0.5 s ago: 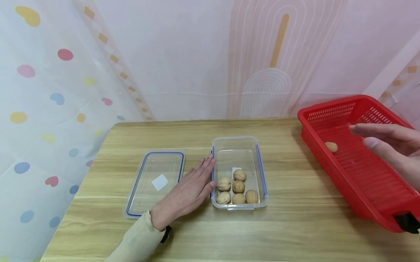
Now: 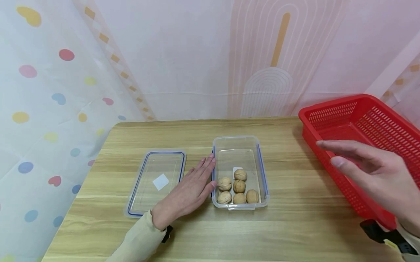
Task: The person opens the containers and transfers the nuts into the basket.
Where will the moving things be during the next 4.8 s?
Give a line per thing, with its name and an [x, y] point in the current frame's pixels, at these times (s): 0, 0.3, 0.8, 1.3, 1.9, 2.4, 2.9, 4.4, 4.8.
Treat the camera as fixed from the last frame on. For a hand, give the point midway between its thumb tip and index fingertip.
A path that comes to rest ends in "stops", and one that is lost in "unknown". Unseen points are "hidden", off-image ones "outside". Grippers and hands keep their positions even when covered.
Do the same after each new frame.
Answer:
large pale walnut: [224, 184] [224, 184] [224, 184] [224, 184] [224, 184] [224, 184] [224, 183] [235, 177] [241, 177]
right hand: [313, 152] [290, 165] [256, 175] [233, 183] [217, 180] [211, 180] [212, 183] [223, 177] [230, 178]

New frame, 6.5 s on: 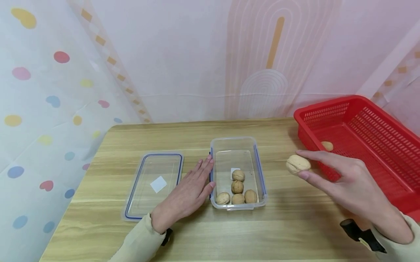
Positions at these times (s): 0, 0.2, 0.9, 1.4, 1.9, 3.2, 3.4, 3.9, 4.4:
large pale walnut: [299, 164] [311, 163] [349, 141] [354, 134] [354, 131] [343, 145] [342, 147] stops
right hand: [288, 167] [300, 165] [338, 137] [343, 131] [340, 129] [332, 144] stops

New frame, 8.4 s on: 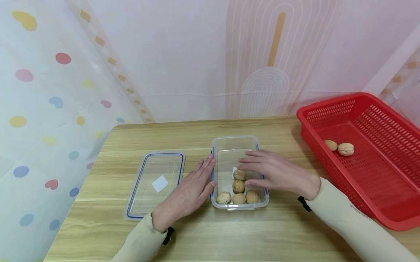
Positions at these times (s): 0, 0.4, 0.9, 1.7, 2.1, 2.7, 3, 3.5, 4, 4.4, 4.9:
round tan walnut: [240, 175] [240, 175] [240, 175] [239, 175] [239, 173] [241, 169] [245, 168] [253, 169] [268, 169] [285, 168] [305, 165]
right hand: [232, 176] [230, 176] [228, 176] [228, 176] [228, 174] [230, 170] [235, 169] [242, 170] [257, 168] [274, 170] [292, 167]

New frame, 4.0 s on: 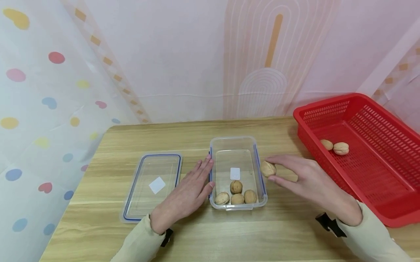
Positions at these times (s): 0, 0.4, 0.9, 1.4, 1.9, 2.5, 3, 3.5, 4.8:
round tan walnut: [268, 169] [284, 168] [304, 165] [333, 160] [356, 148] [361, 137] [363, 134] [363, 136] [357, 150]
right hand: [256, 168] [273, 170] [291, 167] [321, 162] [340, 147] [351, 136] [351, 134] [350, 134] [346, 149]

